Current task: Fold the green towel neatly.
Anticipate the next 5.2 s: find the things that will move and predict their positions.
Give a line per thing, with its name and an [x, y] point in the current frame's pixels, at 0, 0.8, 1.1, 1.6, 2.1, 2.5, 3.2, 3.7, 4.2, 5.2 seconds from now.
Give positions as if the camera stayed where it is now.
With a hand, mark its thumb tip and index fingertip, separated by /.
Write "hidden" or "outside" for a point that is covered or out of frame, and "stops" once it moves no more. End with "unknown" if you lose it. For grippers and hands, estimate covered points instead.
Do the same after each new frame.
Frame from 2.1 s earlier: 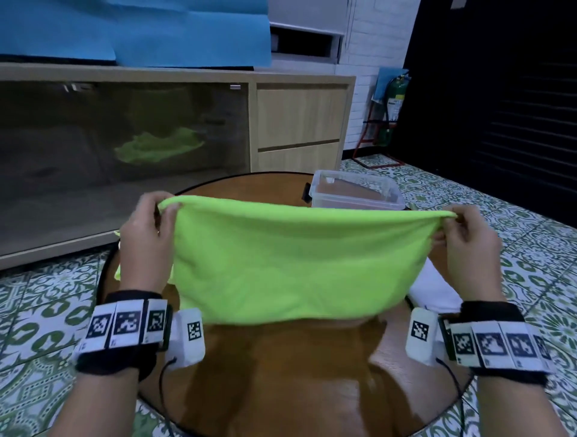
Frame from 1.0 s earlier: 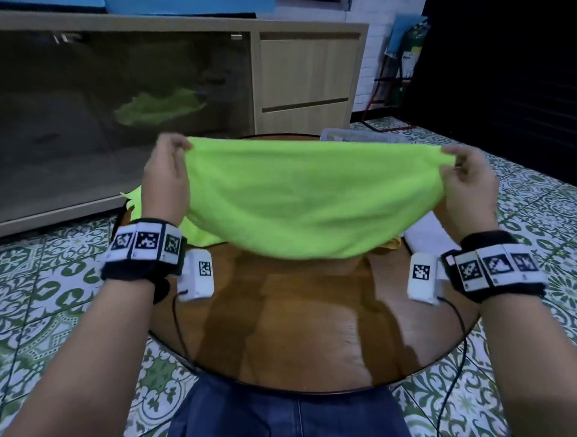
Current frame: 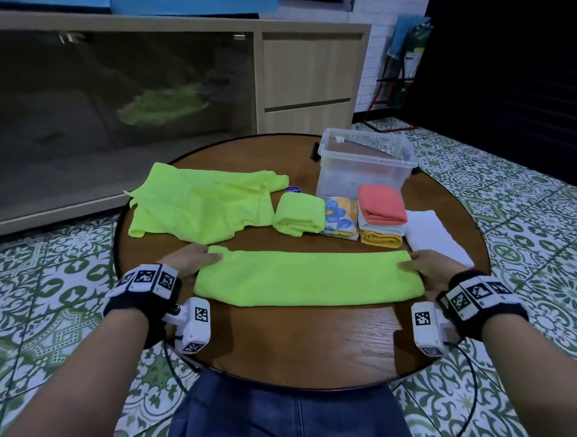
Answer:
neon green towel: [308, 278] [308, 279] [307, 278] [307, 280] [310, 283] [310, 284] [303, 285] [307, 253] [307, 270] [305, 271]
left hand: [224, 256]/[217, 264] [215, 259]/[210, 270] [216, 257]/[202, 260] [207, 259]/[203, 275] [243, 266]/[234, 233] [265, 298]/[254, 262] [237, 296]/[223, 278] [226, 252]/[224, 228] [228, 259]/[222, 259] [215, 282]/[217, 277]
right hand: [395, 267]/[397, 267] [399, 262]/[404, 266] [394, 260]/[402, 266] [393, 260]/[405, 266] [390, 250]/[399, 234] [364, 282]/[374, 256] [380, 277]/[372, 253] [387, 254]/[379, 240] [388, 260]/[406, 262] [413, 277]/[404, 279]

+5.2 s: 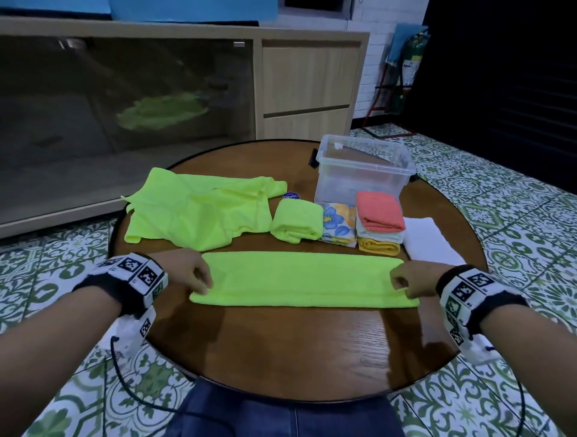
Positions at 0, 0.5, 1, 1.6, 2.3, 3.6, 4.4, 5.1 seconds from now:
left hand: [211, 289]/[213, 284] [199, 292]/[200, 288] [299, 279]/[299, 248] [250, 285]/[241, 256] [217, 281]/[200, 279] [247, 243]/[234, 238] [288, 270]/[276, 246] [251, 262]/[230, 267]
right hand: [411, 286]/[402, 287] [421, 280]/[416, 286] [309, 279]/[313, 251] [360, 284]/[372, 260] [299, 290]/[299, 262] [353, 284]/[332, 251] [322, 294]/[316, 265] [344, 288]/[338, 260]

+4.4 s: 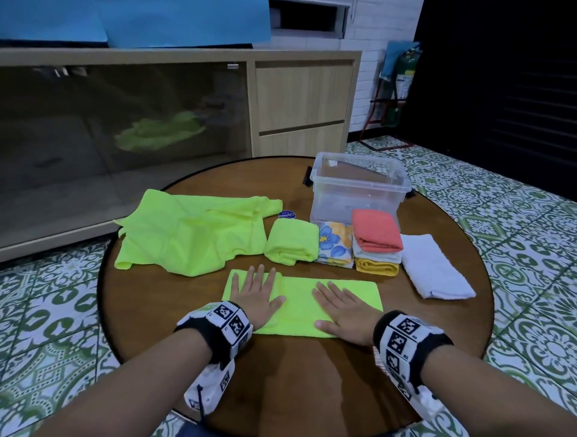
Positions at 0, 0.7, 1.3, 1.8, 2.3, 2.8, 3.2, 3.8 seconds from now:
neon green towel: [299, 305] [290, 302] [292, 298] [292, 295] [295, 296] [279, 299] stops
left hand: [282, 295]/[270, 268] [244, 287]/[223, 292] [277, 275]/[291, 250] [314, 298]/[317, 269] [295, 285]/[305, 253] [222, 281]/[225, 260] [234, 291]/[263, 263] [261, 292]/[262, 253]
right hand: [317, 323]/[312, 289] [341, 314]/[335, 283] [317, 345]/[308, 298] [318, 337]/[311, 298] [320, 323]/[306, 298] [350, 301]/[336, 293] [311, 331]/[303, 294] [311, 331]/[305, 293]

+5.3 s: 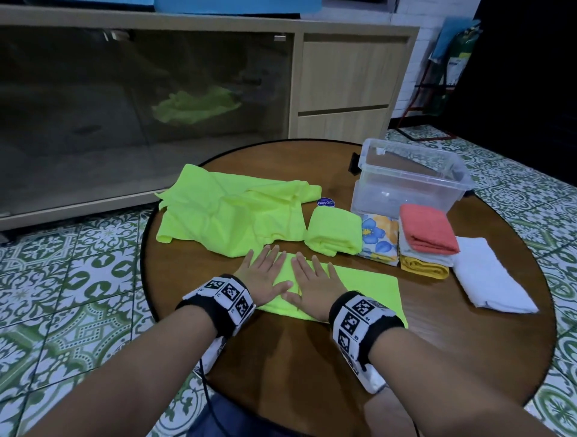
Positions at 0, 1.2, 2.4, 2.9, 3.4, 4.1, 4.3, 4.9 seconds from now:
neon green towel: [329, 290] [306, 277] [325, 288] [330, 291] [332, 292] [329, 294] [320, 292] [358, 289]
left hand: [290, 284]/[283, 253] [270, 250]/[262, 229] [321, 251]/[299, 252] [324, 265]/[323, 229] [346, 294]/[350, 258] [334, 276]/[331, 243] [308, 264]/[311, 230] [346, 244]/[349, 251]
right hand: [283, 293]/[294, 259] [301, 318]/[298, 280] [329, 274]/[321, 270] [334, 267]/[348, 263] [351, 301]/[355, 272] [353, 296]/[340, 259] [360, 301]/[326, 271] [372, 229]/[357, 270]

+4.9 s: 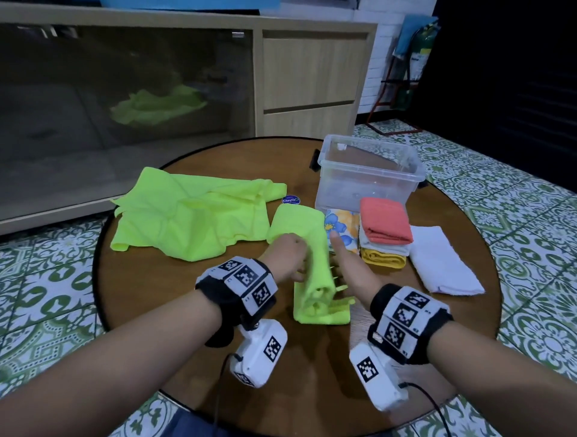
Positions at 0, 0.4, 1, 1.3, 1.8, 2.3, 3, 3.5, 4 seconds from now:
neon green towel: [318, 284] [341, 290] [317, 233] [306, 190] [301, 215] [297, 219] [296, 208] stops
neon green towel: [194, 212] [194, 212] [194, 212] [194, 212] [194, 212] [194, 212] [194, 212] [190, 205] [211, 166]
left hand: [303, 240]/[308, 248] [336, 270]/[312, 272] [316, 212]/[302, 216] [297, 179]/[287, 168] [294, 209]/[294, 189] [298, 213]/[296, 194] [230, 215]/[236, 205] [240, 198]/[252, 177] [228, 133]/[233, 134]
right hand: [325, 225]/[317, 265] [344, 275]/[349, 285] [334, 216]/[332, 218] [322, 183]/[330, 174] [320, 218]/[322, 195] [299, 217]/[310, 202] [285, 243]/[277, 205] [286, 235]/[280, 202] [269, 171]/[275, 146]

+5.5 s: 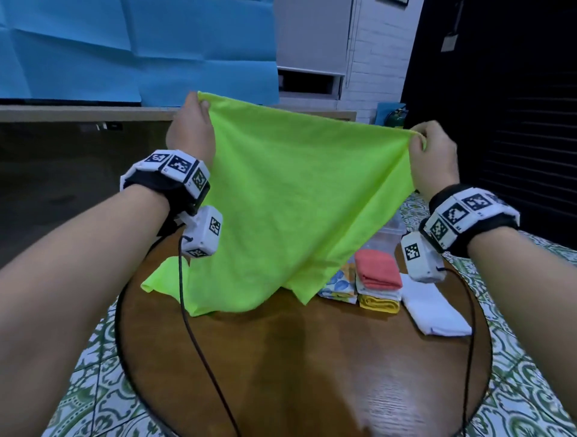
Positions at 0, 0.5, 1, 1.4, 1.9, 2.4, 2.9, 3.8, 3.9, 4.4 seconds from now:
neon green towel: [288, 198] [318, 219] [310, 260] [300, 260] [294, 241] [296, 231] [314, 256] [290, 228] [293, 232] [296, 229]
left hand: [203, 97]/[196, 103] [199, 93]/[205, 107] [305, 133]/[305, 133] [306, 148]/[308, 152] [288, 114]/[289, 113] [249, 111]/[247, 98] [323, 126]/[321, 120] [202, 131]/[197, 129] [205, 150]/[200, 148] [200, 153]/[195, 151]
right hand: [418, 134]/[412, 134] [423, 119]/[422, 124] [326, 145]/[318, 142] [309, 160]/[319, 169] [330, 196]/[348, 207] [352, 136]/[367, 116] [322, 150]/[323, 143] [390, 239]/[390, 243] [403, 229]/[402, 230] [414, 216]/[412, 217]

